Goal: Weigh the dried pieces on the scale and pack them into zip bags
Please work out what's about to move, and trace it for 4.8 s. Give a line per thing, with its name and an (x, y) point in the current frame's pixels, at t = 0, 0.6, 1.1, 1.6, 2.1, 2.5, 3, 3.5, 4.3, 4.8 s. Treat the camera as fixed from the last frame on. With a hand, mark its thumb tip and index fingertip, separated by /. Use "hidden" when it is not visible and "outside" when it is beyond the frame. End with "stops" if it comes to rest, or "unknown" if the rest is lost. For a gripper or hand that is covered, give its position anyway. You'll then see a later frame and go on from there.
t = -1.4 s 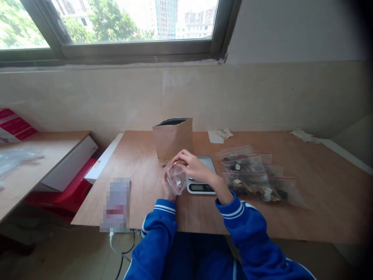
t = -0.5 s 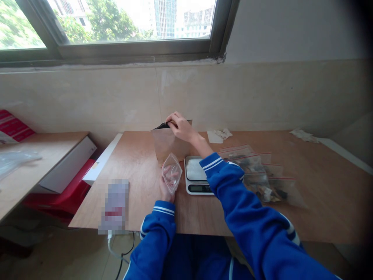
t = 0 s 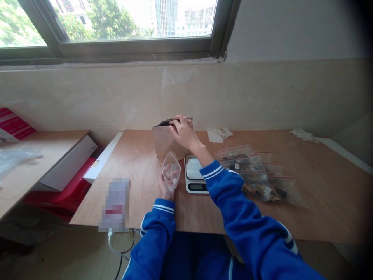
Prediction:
clear zip bag with red seal: (171, 172) (183, 181) (183, 181) (178, 183) (169, 180) (172, 177) (165, 180) stops
clear zip bag with red seal: (240, 185) (240, 185) (240, 185) (240, 185) (240, 185) (241, 183) (206, 174) (180, 174) (188, 186) (195, 192)
left hand: (164, 169)/(170, 165) (174, 174)/(171, 167) (173, 167)/(172, 166) (167, 166)/(163, 164) (164, 173)/(158, 169) (175, 177)/(173, 169) (190, 178)/(194, 186) (183, 176)/(189, 182) (186, 173)/(186, 185) (191, 182)/(186, 194)
right hand: (172, 127)/(170, 125) (184, 159)/(183, 161) (182, 171)/(185, 163) (185, 182)/(188, 181) (228, 171)/(223, 169) (245, 175)/(243, 175) (212, 172)/(209, 174) (186, 180)/(185, 180) (186, 179)/(189, 186) (190, 184)/(196, 193)

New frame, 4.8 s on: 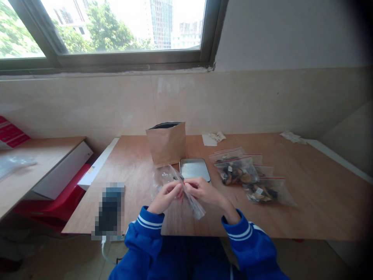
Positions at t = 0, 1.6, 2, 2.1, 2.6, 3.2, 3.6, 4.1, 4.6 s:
clear zip bag with red seal: (186, 194) (173, 175) (171, 177) (171, 177) (170, 176) (170, 175) (169, 175) (170, 175) (167, 177)
handful of dried pieces: hidden (172, 175) (169, 176) (168, 177) (174, 164) (163, 124) (165, 127) (170, 130) hidden
left hand: (184, 185)/(180, 197) (165, 172)/(169, 166) (165, 173)/(169, 168) (163, 173)/(168, 168) (162, 173)/(168, 168) (164, 175)/(166, 168) (162, 174)/(167, 169) (163, 174)/(167, 169) (165, 173)/(166, 167)
right hand: (183, 188)/(190, 197) (169, 188)/(166, 167) (167, 183)/(164, 175) (166, 183)/(162, 175) (171, 168)/(171, 160) (162, 126)/(159, 120) (165, 129)/(161, 126) (164, 131)/(164, 132) (170, 134)/(165, 129)

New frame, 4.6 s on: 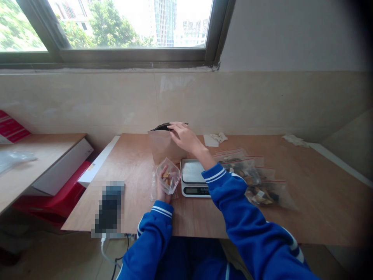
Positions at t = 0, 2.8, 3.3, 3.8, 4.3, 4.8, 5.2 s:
clear zip bag with red seal: (168, 177) (171, 176) (171, 176) (174, 179) (187, 179) (173, 185) (164, 184)
handful of dried pieces: (167, 177) (173, 115) (170, 125) hidden hidden hidden hidden
left hand: (166, 173)/(167, 166) (166, 172)/(168, 168) (165, 172)/(167, 168) (166, 173)/(171, 171) (178, 176)/(179, 173) (160, 178)/(160, 176) (153, 178)/(150, 173)
right hand: (172, 133)/(167, 128) (170, 118)/(167, 112) (166, 126)/(167, 119) (176, 141)/(177, 139) (195, 155)/(190, 157) (178, 187)/(183, 176) (226, 166)/(223, 160)

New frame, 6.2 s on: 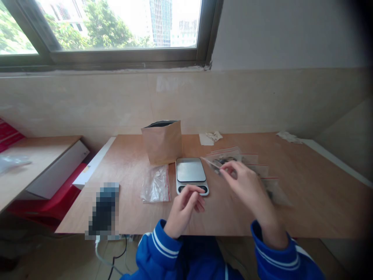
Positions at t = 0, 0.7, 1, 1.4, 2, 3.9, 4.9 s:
clear zip bag with red seal: (217, 166) (169, 209) (179, 187) (178, 188) (164, 179) hidden (160, 177)
handful of dried pieces: hidden hidden hidden hidden (167, 178) (162, 174) (158, 128)
left hand: (195, 191)/(201, 192) (172, 182)/(174, 195) (166, 178)/(164, 192) (156, 177)/(165, 182) (157, 170)/(169, 168) unknown
right hand: (222, 171)/(222, 172) (172, 189)/(175, 196) (198, 170)/(203, 181) (201, 165)/(198, 178) (173, 175)/(162, 176) (159, 177)/(160, 167) (155, 128)/(153, 126)

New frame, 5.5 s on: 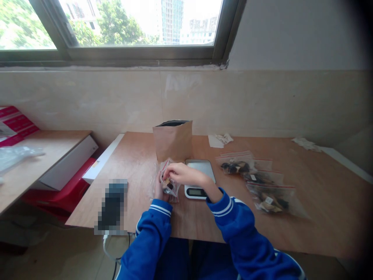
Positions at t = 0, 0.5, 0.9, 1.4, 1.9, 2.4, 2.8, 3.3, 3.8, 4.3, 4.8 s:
clear zip bag with red seal: (170, 179) (170, 179) (174, 171) (172, 170) (171, 172) (172, 170) (173, 170) (172, 170) (172, 172) (171, 172) (173, 177)
handful of dried pieces: (169, 184) (173, 181) (175, 178) (174, 176) (177, 171) (175, 169) (176, 166) (187, 145) (171, 122) stops
left hand: (162, 172)/(170, 170) (161, 172)/(169, 164) (168, 177)/(171, 167) (171, 176)/(170, 173) (168, 174)/(169, 171) (172, 177)/(167, 175) (167, 175)/(164, 176) (164, 174)/(163, 174) (164, 176)/(161, 176) (164, 176)/(161, 176) (166, 179)/(161, 177)
right hand: (171, 174)/(166, 180) (171, 186)/(168, 182) (172, 171)/(173, 164) (171, 179)/(171, 175) (172, 178)/(170, 174) (169, 176)/(168, 170) (172, 169)/(172, 167) (182, 147)/(182, 145) (169, 124)/(167, 121) (170, 126)/(171, 126) (167, 123)/(173, 126)

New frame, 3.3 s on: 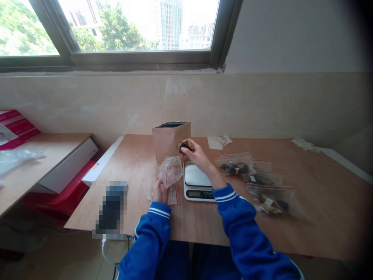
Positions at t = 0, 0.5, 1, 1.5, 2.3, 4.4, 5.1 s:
clear zip bag with red seal: (171, 172) (171, 173) (170, 173) (172, 178) (179, 175) (167, 184) (166, 185)
handful of dried pieces: (186, 146) (170, 124) (172, 126) (172, 125) hidden hidden hidden
left hand: (163, 176)/(162, 176) (163, 177)/(160, 178) (163, 177)/(160, 178) (165, 180)/(160, 179) (173, 184)/(169, 174) (173, 186)/(174, 176) (175, 188)/(174, 182)
right hand: (181, 148)/(181, 146) (168, 126)/(165, 123) (169, 128)/(170, 128) (166, 125)/(171, 128) (187, 160)/(185, 162) unknown

